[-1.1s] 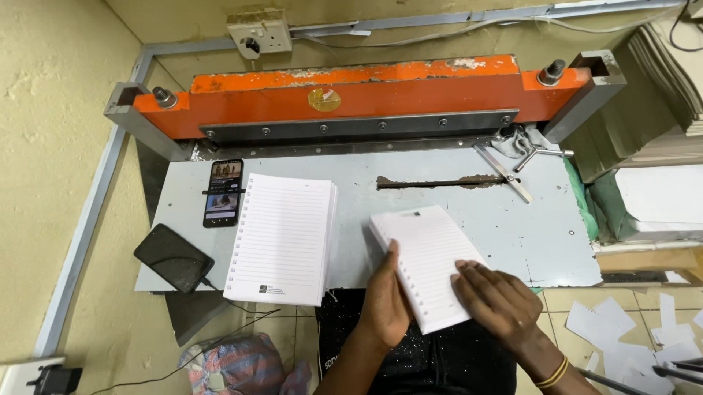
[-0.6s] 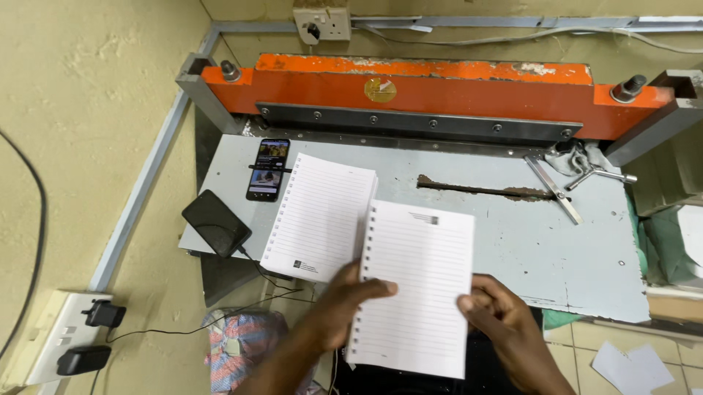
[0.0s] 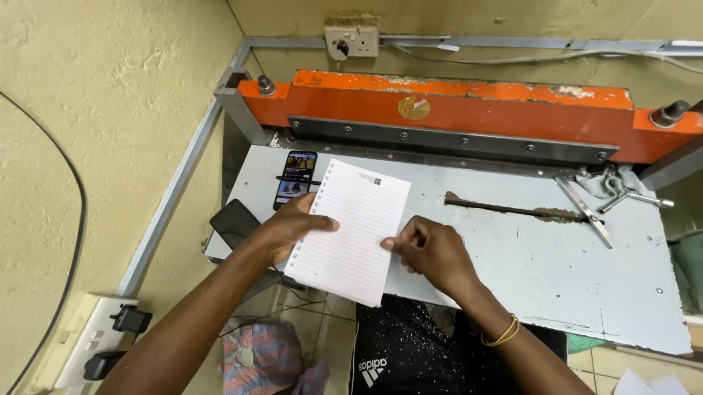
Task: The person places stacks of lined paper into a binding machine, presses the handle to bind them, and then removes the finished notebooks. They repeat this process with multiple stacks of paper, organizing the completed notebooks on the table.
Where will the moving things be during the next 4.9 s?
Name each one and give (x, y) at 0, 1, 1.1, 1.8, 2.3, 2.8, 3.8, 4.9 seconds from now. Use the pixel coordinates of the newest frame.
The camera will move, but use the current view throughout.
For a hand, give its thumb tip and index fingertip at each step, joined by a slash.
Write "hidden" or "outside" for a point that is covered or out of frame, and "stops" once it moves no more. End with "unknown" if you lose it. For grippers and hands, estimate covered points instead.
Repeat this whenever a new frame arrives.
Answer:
small stack of punched lined paper: (349, 232) (354, 233) (355, 233) (355, 232) (354, 232) (355, 265) (389, 291) (394, 279)
thick stack of punched lined paper: hidden (353, 237) (354, 237) (354, 237) (354, 236) (355, 269) (388, 295) (393, 282)
left hand: (337, 230)/(337, 200) (339, 322)/(346, 290) (342, 321)/(349, 290) (345, 320)/(356, 297) (308, 297)/(332, 267) (343, 320)/(334, 306) (317, 310)/(348, 297) (326, 282)/(340, 285)
right hand: (388, 245)/(401, 250) (408, 161)/(377, 188) (408, 162)/(377, 185) (412, 168)/(379, 185) (415, 168)/(398, 179) (459, 254)/(421, 248) (484, 290)/(463, 282) (499, 291)/(474, 273)

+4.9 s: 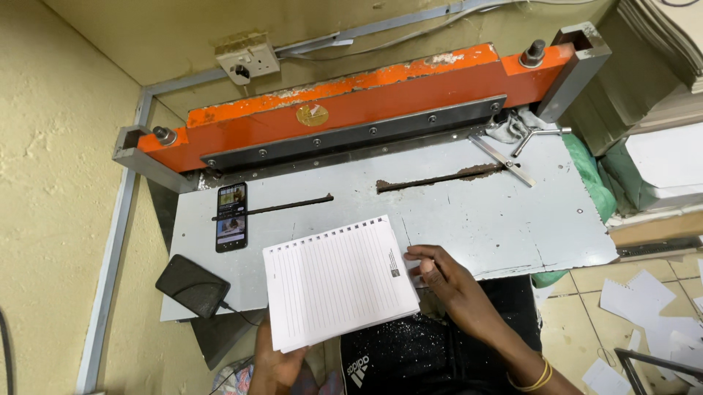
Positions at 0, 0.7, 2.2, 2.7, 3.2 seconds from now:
thick stack of punched lined paper: (341, 285) (335, 219) stops
left hand: (282, 306)/(297, 304) (241, 238)/(231, 221) (307, 228)/(322, 245) stops
right hand: (424, 264)/(406, 252) (420, 230)/(402, 203) (413, 233)/(404, 210) (409, 237)/(401, 214) (409, 240)/(403, 218)

